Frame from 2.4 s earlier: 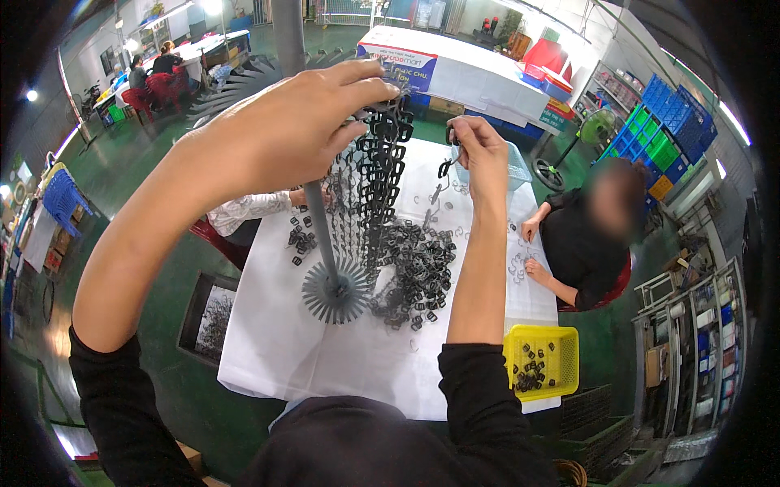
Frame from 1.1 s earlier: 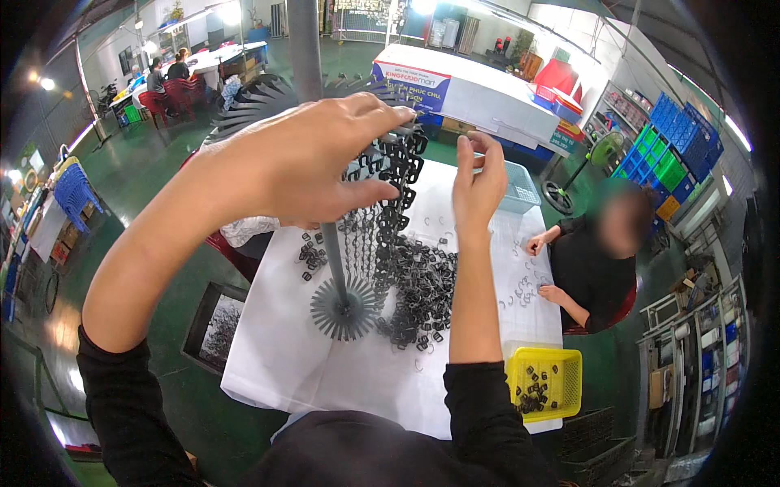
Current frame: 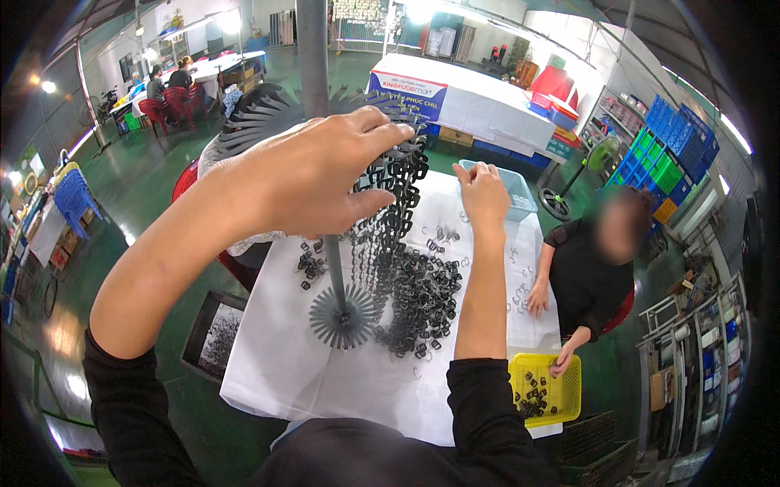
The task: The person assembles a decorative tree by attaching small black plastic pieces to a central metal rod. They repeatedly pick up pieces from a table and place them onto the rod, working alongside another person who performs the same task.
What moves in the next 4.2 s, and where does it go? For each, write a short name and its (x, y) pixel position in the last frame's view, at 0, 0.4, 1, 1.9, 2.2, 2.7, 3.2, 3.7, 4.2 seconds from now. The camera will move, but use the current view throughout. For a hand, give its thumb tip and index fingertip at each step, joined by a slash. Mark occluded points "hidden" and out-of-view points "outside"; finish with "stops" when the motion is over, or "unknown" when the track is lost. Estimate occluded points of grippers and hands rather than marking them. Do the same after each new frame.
grey metal rack with spoked discs: (331, 243) (332, 242) (330, 233) (334, 236) (331, 228) (332, 227) (327, 227) (323, 231) (319, 242)
left hand: (377, 190)/(409, 129) (386, 167)/(412, 136) (377, 159)/(413, 135) (373, 154)/(411, 126) (374, 158)/(406, 121) (383, 146)/(407, 117) (364, 157)/(395, 124) (371, 153)/(392, 116) (355, 164)/(373, 133)
right hand: (457, 164)/(472, 177) (407, 161)/(417, 155) (472, 175)/(467, 170) (444, 165)/(437, 162) (449, 167)/(449, 167) (405, 146)/(411, 138) (446, 172)/(449, 173) (412, 145)/(414, 139) (395, 144)/(391, 137)

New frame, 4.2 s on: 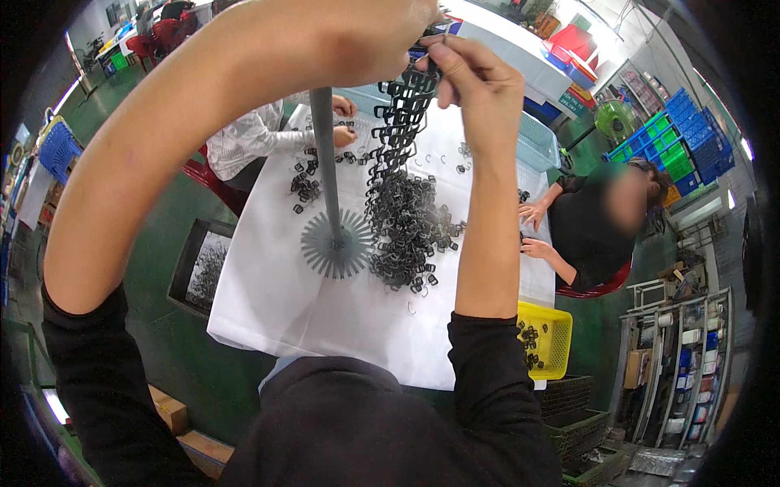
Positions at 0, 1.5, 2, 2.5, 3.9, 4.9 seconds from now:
grey metal rack with spoked discs: (325, 152) hidden hidden (359, 127) (343, 153) (352, 142)
single black buckle: hidden (437, 265) (446, 304) (465, 332) stops
right hand: (429, 47)/(423, 41) (435, 270)/(437, 269) (448, 309)/(452, 303) (473, 292)/(483, 285) (488, 129)/(507, 109) (511, 91)/(501, 88)

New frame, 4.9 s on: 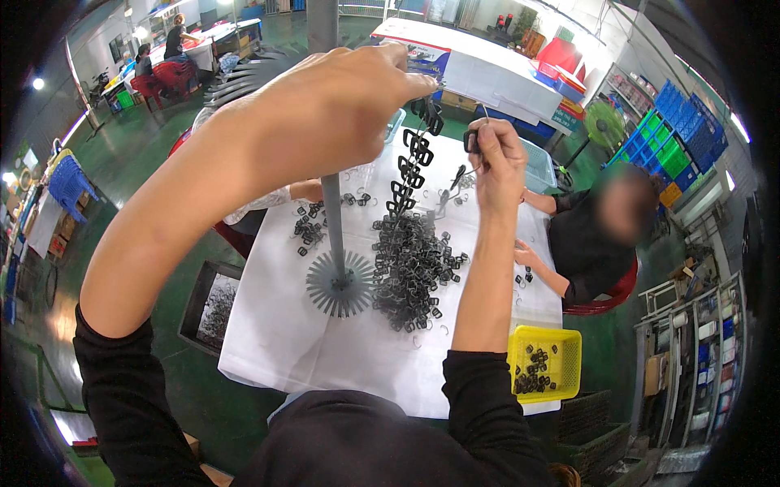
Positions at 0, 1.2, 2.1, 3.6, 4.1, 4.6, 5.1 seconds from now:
grey metal rack with spoked discs: (331, 197) (329, 197) (326, 206) (143, 217) (57, 196) (47, 307) (48, 361)
chain of black buckles: hidden (408, 172) (398, 190) hidden hidden hidden hidden
left hand: (372, 108)/(426, 80) (372, 98)/(422, 80) (351, 91)/(365, 88) (126, 141)/(147, 103) (31, 139)/(38, 134) unknown
right hand: (482, 126)/(473, 124) (442, 123)/(433, 121) (410, 100)/(390, 105) (128, 148)/(143, 157) (57, 216)/(65, 222) (71, 331)/(68, 313) (92, 323)/(90, 315)

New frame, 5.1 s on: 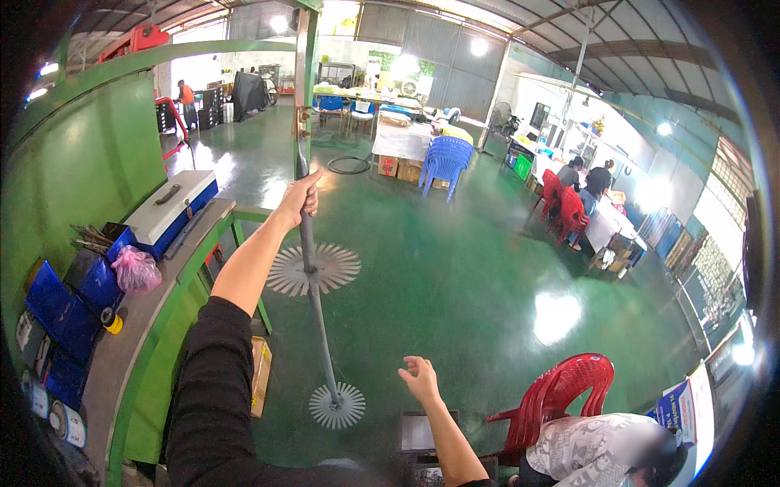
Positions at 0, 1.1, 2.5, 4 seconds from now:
grey metal rack with spoked discs: (314, 298) (307, 281) hidden hidden
left hand: (321, 167)/(306, 191) (324, 199)/(314, 182) outside outside
right hand: (399, 370)/(406, 359) (442, 412)/(446, 409) unknown

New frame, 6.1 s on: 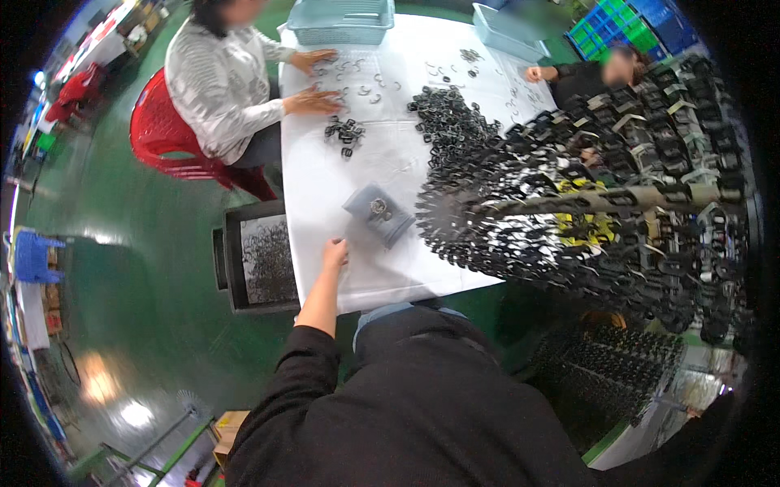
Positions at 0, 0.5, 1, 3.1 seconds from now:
left hand: (345, 239)/(341, 240) (305, 289)/(305, 284) unknown

